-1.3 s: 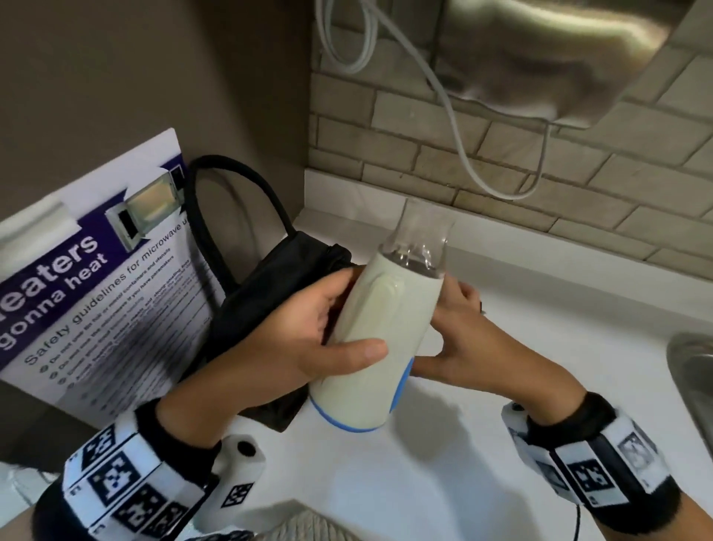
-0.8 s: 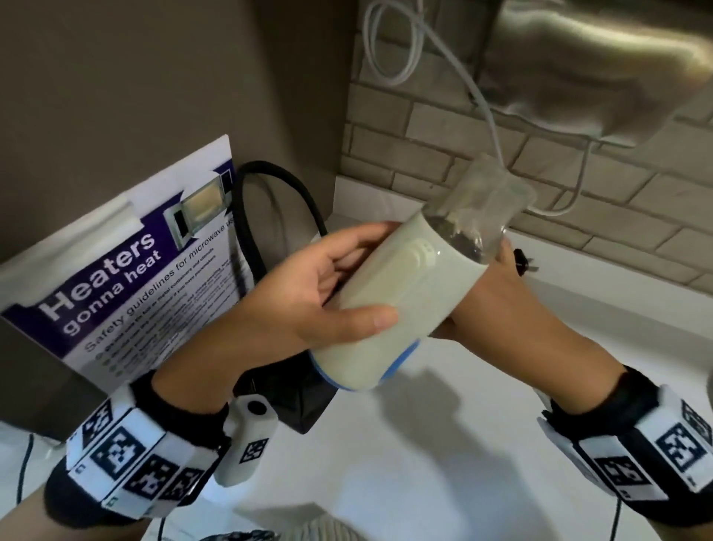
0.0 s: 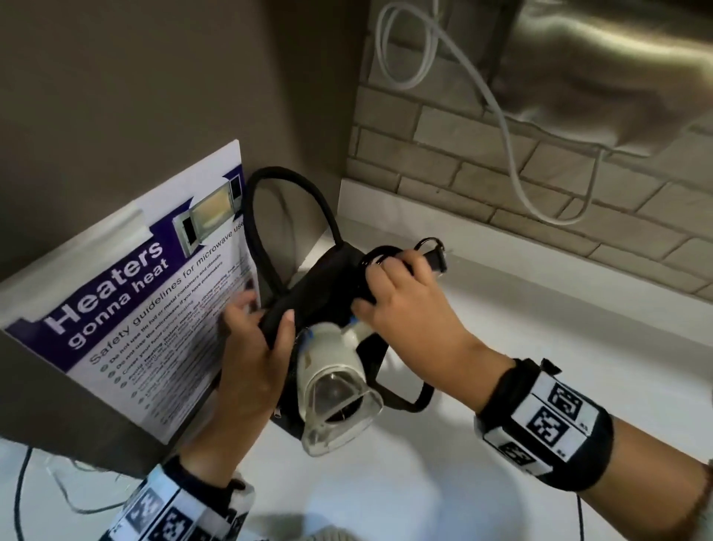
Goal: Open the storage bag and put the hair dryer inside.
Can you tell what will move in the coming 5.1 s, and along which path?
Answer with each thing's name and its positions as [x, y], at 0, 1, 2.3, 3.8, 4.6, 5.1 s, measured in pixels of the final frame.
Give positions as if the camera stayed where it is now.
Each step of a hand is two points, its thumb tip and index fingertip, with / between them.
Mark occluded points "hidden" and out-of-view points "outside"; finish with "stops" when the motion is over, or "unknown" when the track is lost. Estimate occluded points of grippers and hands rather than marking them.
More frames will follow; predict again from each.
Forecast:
white hair dryer with clear nozzle: [332, 370] [331, 375] [309, 374] hidden hidden hidden
black storage bag with handles: [323, 312] [349, 356] [337, 361] [359, 333] [369, 336] [369, 332]
left hand: [290, 311]/[268, 296] [302, 307]/[319, 310] [303, 329]/[289, 335] [311, 344]/[295, 361] [335, 375]/[332, 362] [326, 374]/[319, 364]
right hand: [385, 303]/[368, 305] [347, 332]/[345, 332] [336, 352]/[343, 355] [318, 346]/[324, 334] [352, 332]/[359, 334] [335, 339]/[338, 338]

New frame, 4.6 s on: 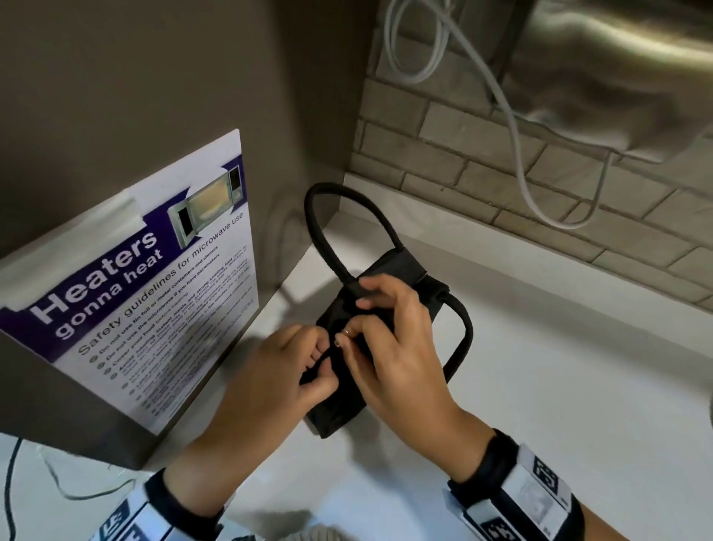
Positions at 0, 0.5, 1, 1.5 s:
left hand: [329, 373]/[327, 360] [321, 372]/[314, 362] [327, 377]/[314, 374] [317, 370]/[306, 372]
right hand: [348, 330]/[356, 333] [331, 337]/[334, 336] [374, 339]/[353, 342] [365, 345]/[355, 340]

